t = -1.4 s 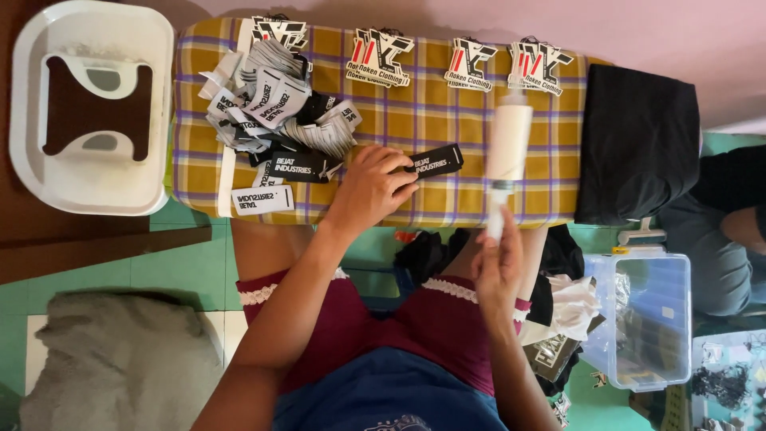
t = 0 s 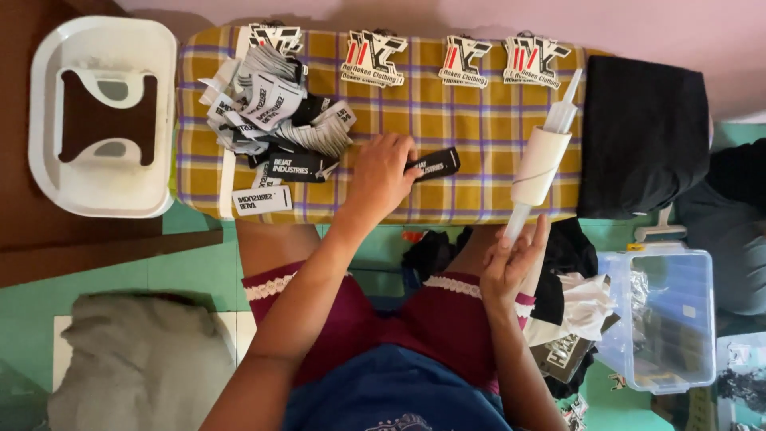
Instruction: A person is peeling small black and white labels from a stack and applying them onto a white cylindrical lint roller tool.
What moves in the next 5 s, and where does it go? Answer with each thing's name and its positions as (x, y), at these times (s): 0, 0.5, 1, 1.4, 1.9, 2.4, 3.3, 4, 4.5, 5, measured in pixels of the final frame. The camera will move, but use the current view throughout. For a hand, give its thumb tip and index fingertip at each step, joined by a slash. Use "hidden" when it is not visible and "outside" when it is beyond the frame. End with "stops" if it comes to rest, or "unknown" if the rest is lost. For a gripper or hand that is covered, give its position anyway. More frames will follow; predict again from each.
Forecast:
syringe-like roller with white tube: (540, 168) (525, 137) (508, 140) (512, 146) stops
black printed clothing label: (431, 165) (425, 143) (419, 137) (418, 135) (420, 143) (422, 141) (414, 143) stops
left hand: (419, 177)/(411, 162) (417, 145)/(412, 128) (405, 136)/(406, 119) (406, 133)/(407, 117) (397, 130)/(397, 113) (405, 136)/(397, 115) (399, 136)/(404, 121) (395, 133)/(394, 110) (395, 133)/(396, 108) (389, 138)/(380, 99)
right hand: (508, 238)/(545, 218) (536, 210)/(557, 179) (531, 195)/(540, 157) (475, 149)/(488, 117) (431, 135)/(442, 111) (434, 133)/(446, 118) (405, 142)/(411, 125) (412, 128)/(413, 129) (404, 128)/(405, 126) (406, 128)/(403, 122)

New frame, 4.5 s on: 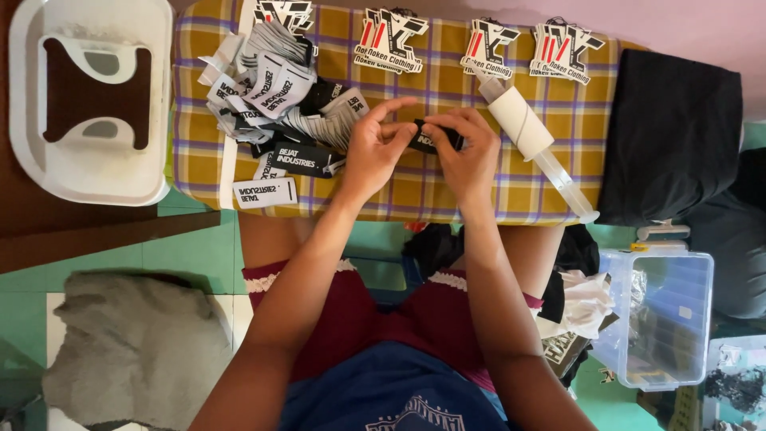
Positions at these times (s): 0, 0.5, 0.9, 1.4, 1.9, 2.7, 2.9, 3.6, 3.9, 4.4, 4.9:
black printed clothing label: (434, 138) (432, 139) (430, 140) (434, 144) (438, 140) (443, 114) (442, 109) (436, 116) (434, 115) (433, 117) (437, 127)
left hand: (414, 127)/(417, 100) (407, 131)/(399, 88) (410, 132)/(400, 85) (408, 134)/(400, 84) (423, 135)/(401, 75) (419, 106)/(412, 106) (418, 103)/(417, 100) (436, 127)/(433, 121) (440, 131)/(431, 123) (433, 132)/(432, 120) (437, 143)/(433, 132)
right hand: (425, 123)/(426, 121) (427, 122)/(425, 116) (434, 126)/(430, 124) (428, 122)/(425, 120) (429, 121)/(426, 121) (456, 111)/(467, 99) (456, 101)/(458, 90) (449, 110)/(453, 95) (502, 143)/(532, 110) (524, 170)/(568, 142) (550, 189)/(562, 188)

